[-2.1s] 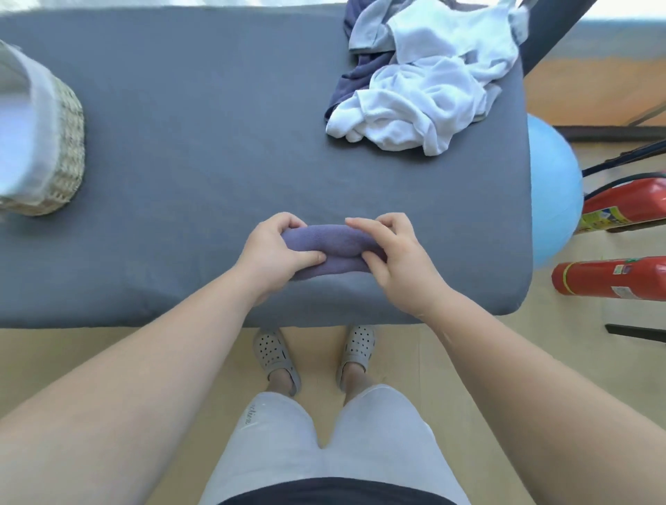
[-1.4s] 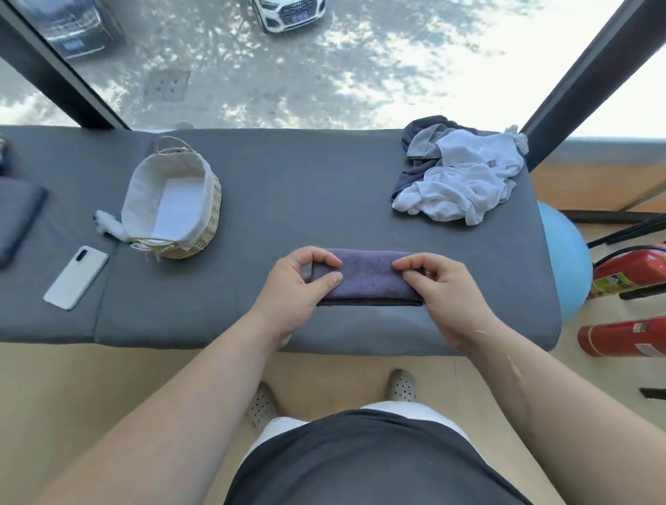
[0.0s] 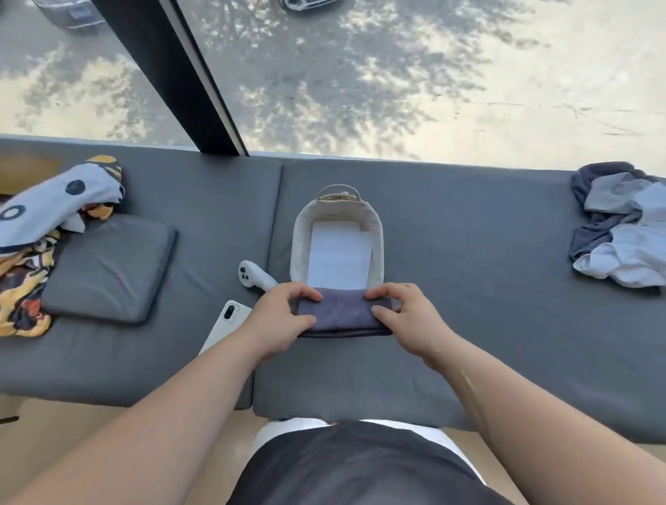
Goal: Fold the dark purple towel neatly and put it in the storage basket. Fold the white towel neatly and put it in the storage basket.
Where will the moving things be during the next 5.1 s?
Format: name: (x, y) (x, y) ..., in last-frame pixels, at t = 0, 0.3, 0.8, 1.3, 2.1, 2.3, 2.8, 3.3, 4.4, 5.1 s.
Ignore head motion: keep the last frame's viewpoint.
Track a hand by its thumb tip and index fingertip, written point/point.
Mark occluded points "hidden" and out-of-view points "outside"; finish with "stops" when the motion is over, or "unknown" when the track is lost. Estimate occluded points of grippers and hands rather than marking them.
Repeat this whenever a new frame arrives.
dark purple towel: (344, 312) (328, 285) (337, 280) (335, 283) (336, 283) (338, 288) stops
white towel: (628, 256) (628, 256) (628, 256) (628, 256) (628, 256) (628, 256) (628, 256) (628, 256) (628, 256) (653, 260)
left hand: (312, 320)/(323, 298) (300, 290)/(309, 275) (309, 280)/(321, 276) (320, 299)/(318, 288) (318, 297)/(313, 291) (319, 291)/(315, 293) (351, 343)/(338, 309) (519, 379)/(500, 344) outside outside
right hand: (375, 306)/(366, 299) (353, 286)/(343, 276) (353, 282)/(347, 275) (355, 303)/(356, 294) (358, 301)/(367, 304) (365, 299)/(370, 301) (424, 335)/(433, 297) (611, 399)/(612, 364) outside outside

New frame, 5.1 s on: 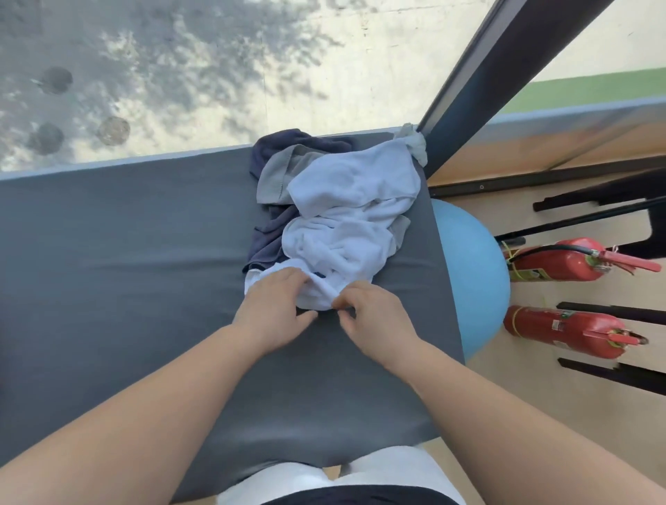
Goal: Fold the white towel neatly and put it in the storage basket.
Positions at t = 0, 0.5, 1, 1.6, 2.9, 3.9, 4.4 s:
white towel: (328, 260) (316, 320) (309, 480) outside (312, 337) (350, 353) (346, 354)
left hand: (316, 310)/(309, 275) (310, 428)/(295, 444) outside outside (317, 379)/(290, 343) (215, 430)/(207, 435) (224, 433)/(203, 446)
right hand: (344, 310)/(335, 307) (325, 424)/(319, 423) outside outside (395, 337)/(421, 303) (259, 424)/(257, 379) (252, 422)/(248, 379)

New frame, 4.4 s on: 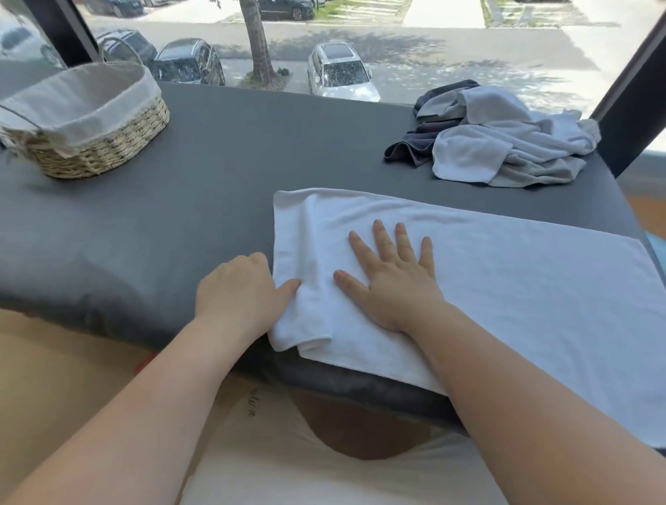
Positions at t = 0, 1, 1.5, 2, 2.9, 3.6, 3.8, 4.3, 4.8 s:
white towel: (468, 302) (429, 279) (424, 275) (457, 277) (487, 297) (552, 306) (573, 312) (552, 319) (547, 318)
left hand: (295, 277)/(261, 283) (248, 283)/(225, 289) (230, 298)/(210, 313) (257, 306)/(260, 312) (508, 370)/(500, 374) outside outside outside (551, 345)/(500, 270)
right hand: (339, 271)/(354, 229) (248, 226)/(259, 198) (248, 214)/(276, 195) (249, 201)/(265, 218) (516, 216)/(485, 228) outside/(600, 192) outside/(647, 211) (618, 280)/(622, 261) (567, 335)/(601, 288)

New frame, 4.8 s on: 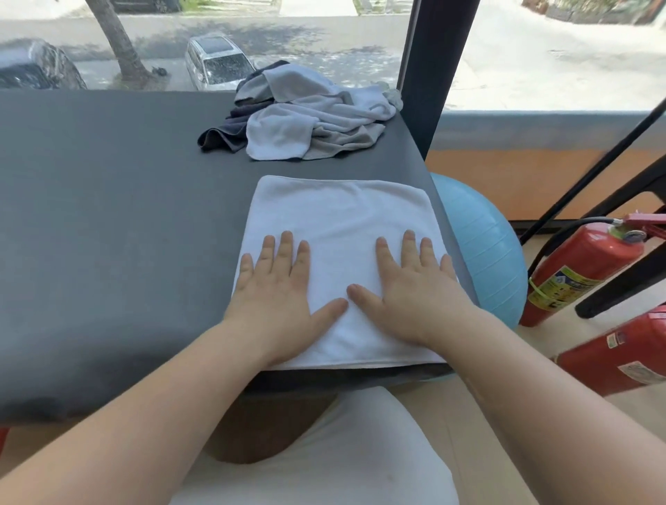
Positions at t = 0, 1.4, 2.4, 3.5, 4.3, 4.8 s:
white towel: (341, 271) (337, 271) (308, 250) (305, 279) (313, 279) (311, 285)
left hand: (338, 294)/(301, 237) (279, 180)/(283, 168) (209, 161)/(218, 164) (186, 315)/(198, 314) (271, 275)/(256, 234) (292, 315)/(239, 237)
right hand: (354, 281)/(385, 233) (394, 185)/(384, 182) (380, 170)/(376, 171) (416, 314)/(407, 311) (296, 263)/(302, 225) (316, 292)/(376, 228)

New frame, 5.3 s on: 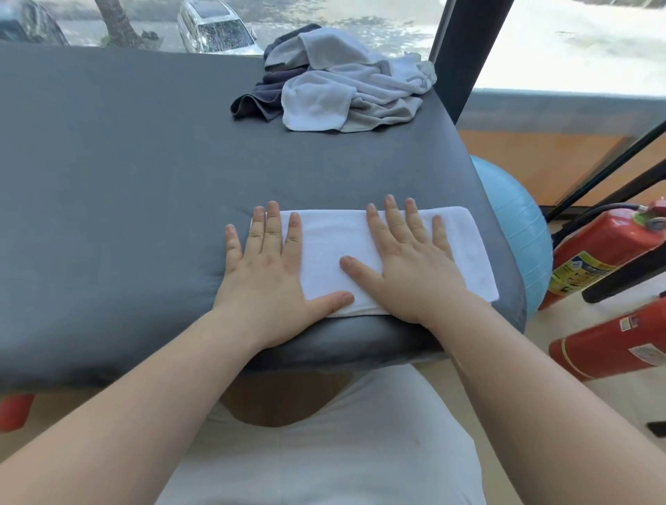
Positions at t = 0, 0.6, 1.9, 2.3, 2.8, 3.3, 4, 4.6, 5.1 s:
white towel: (366, 260) (366, 259) (301, 243) (347, 241) (357, 241) (351, 247) (315, 274) (316, 270) (318, 226)
left hand: (349, 288)/(290, 210) (287, 247)/(246, 225) (244, 183)/(253, 138) (395, 232)/(398, 199) (370, 252)/(341, 193) (391, 270)/(333, 199) (306, 281)/(274, 210) (306, 270)/(295, 229) (291, 195)/(292, 192)
right hand: (350, 256)/(374, 203) (330, 257)/(366, 203) (340, 234)/(369, 202) (412, 219)/(403, 200) (387, 228)/(381, 212) (364, 248)/(367, 199) (329, 298)/(370, 306) (327, 278)/(334, 227) (354, 209)/(358, 195)

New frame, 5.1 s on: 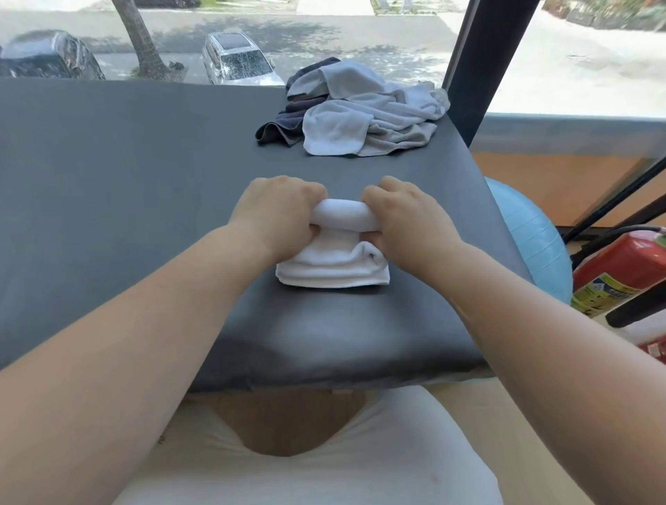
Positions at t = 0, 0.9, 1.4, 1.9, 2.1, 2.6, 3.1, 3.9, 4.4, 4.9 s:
white towel: (337, 245) (344, 259) (341, 264) (339, 263) (338, 263) (333, 250) hidden hidden outside outside
left hand: (312, 215)/(313, 213) (351, 264)/(336, 213) (341, 293)/(330, 237) (333, 237)/(323, 196) (329, 253)/(316, 205) (308, 253)/(313, 191) unknown
right hand: (372, 229)/(376, 216) (352, 302)/(366, 238) (340, 296)/(354, 233) (352, 284)/(352, 231) (352, 240)/(344, 223) (370, 260)/(343, 203) unknown

